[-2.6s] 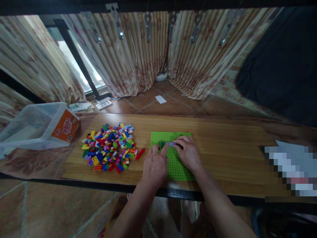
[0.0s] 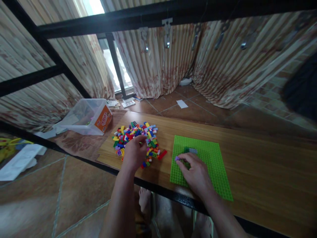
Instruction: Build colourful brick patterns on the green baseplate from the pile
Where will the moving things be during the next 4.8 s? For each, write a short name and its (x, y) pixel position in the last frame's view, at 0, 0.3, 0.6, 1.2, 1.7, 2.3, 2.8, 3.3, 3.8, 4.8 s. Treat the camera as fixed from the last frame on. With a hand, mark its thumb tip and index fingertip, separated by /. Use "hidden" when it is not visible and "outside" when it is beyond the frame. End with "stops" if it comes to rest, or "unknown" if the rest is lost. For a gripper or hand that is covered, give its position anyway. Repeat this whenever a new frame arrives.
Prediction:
small purple brick: (177, 159) (163, 160) stops
blue brick: hidden hidden hidden hidden hidden (139, 129) (175, 146) (158, 140) (160, 143) (187, 157)
tiny white brick: hidden hidden hidden hidden hidden hidden (178, 152) (171, 157) (163, 155) hidden
left hand: (146, 143)/(149, 140) (143, 145)/(144, 138) (129, 144)/(131, 136) (112, 147)/(112, 140) (139, 136)/(136, 131) (143, 132)/(144, 130) (179, 152)/(174, 145) (161, 143)/(157, 140) (163, 144)/(159, 139) (183, 160)/(184, 155)
right hand: (178, 161)/(177, 160) (164, 163)/(162, 163) (164, 162)/(161, 162) (163, 164)/(161, 163) (166, 160)/(162, 161) (171, 158)/(167, 159) (176, 156)/(175, 150) (171, 158)/(166, 155) (169, 156)/(164, 149) (188, 163)/(188, 152)

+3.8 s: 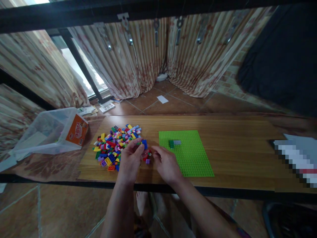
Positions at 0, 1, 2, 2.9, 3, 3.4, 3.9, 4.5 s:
blue brick: (145, 144) (173, 151) stops
left hand: (147, 145)/(143, 139) (170, 154)/(170, 149) (171, 156)/(171, 149) (170, 155)/(170, 148) (170, 155)/(170, 146) (171, 154)/(174, 149) (172, 154)/(174, 152) (166, 154)/(171, 148)
right hand: (156, 154)/(150, 148) (175, 156)/(173, 145) (175, 153)/(174, 152) (176, 151)/(174, 151) (176, 151)/(174, 151) (176, 150)/(173, 150) (175, 151)/(173, 151) (181, 149)/(175, 147)

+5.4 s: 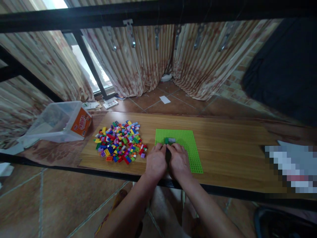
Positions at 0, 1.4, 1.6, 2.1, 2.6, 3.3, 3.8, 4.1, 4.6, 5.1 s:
yellow brick: hidden hidden hidden hidden (108, 155) (108, 155) (108, 155) (108, 154) (109, 147) (174, 141)
left hand: (164, 154)/(168, 148) (162, 155)/(168, 144) (159, 152)/(164, 142) (105, 135)/(104, 131) (78, 143)/(76, 140) (56, 150)/(54, 148) (55, 149)/(55, 147) (57, 149)/(57, 145) (63, 145)/(63, 143) (111, 137)/(114, 133)
right hand: (170, 152)/(165, 146) (174, 152)/(166, 143) (180, 150)/(173, 141) (156, 157)/(152, 154) (141, 161)/(140, 157) (109, 147)/(107, 144) (105, 158)/(106, 154) (105, 157)/(106, 153) (109, 149)/(106, 144) (174, 142)/(175, 139)

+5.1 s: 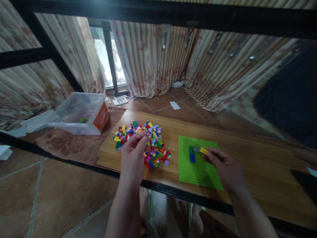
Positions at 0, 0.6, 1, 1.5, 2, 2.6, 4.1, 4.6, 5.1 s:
left hand: (149, 137)/(148, 133) (191, 154)/(191, 150) (196, 157)/(196, 147) (193, 155)/(192, 141) (206, 163)/(204, 150) (206, 161)/(205, 151) (167, 131)/(161, 128) (158, 130)/(152, 128) (143, 143)/(143, 138)
right hand: (206, 152)/(205, 149) (213, 152)/(209, 148) (208, 150)/(204, 146) (206, 150)/(202, 147) (206, 150)/(202, 147) (209, 151)/(206, 144) (210, 159)/(202, 151) (225, 151)/(219, 146) (210, 159)/(204, 155)

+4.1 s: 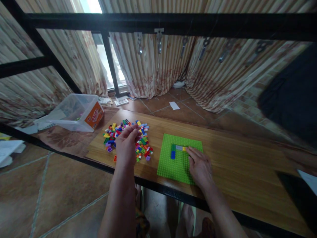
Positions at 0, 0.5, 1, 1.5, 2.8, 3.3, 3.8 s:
left hand: (140, 128)/(139, 126) (133, 128)/(131, 125) (127, 140)/(129, 135) (131, 143)/(133, 138) (127, 133)/(127, 131) (131, 112)/(128, 112) (130, 111)/(128, 111)
right hand: (191, 157)/(185, 149) (203, 149)/(200, 144) (186, 156)/(183, 153) (181, 156)/(178, 153) (175, 156)/(173, 153) (175, 155)/(171, 152) (179, 155)/(174, 152)

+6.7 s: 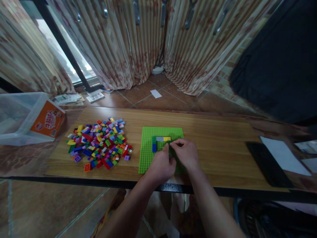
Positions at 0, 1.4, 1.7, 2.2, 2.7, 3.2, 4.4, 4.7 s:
left hand: (174, 160)/(173, 145) (163, 157)/(167, 153) (167, 161)/(169, 152) (170, 163)/(171, 153) (171, 165)/(169, 154) (172, 167)/(168, 153) (172, 166)/(167, 150) (172, 164)/(167, 147)
right hand: (172, 143)/(171, 145) (175, 158)/(172, 151) (172, 157)/(169, 148) (173, 150)/(174, 151) (169, 148)/(173, 151) (169, 148)/(173, 151) (169, 143)/(173, 151) (169, 142)/(173, 151)

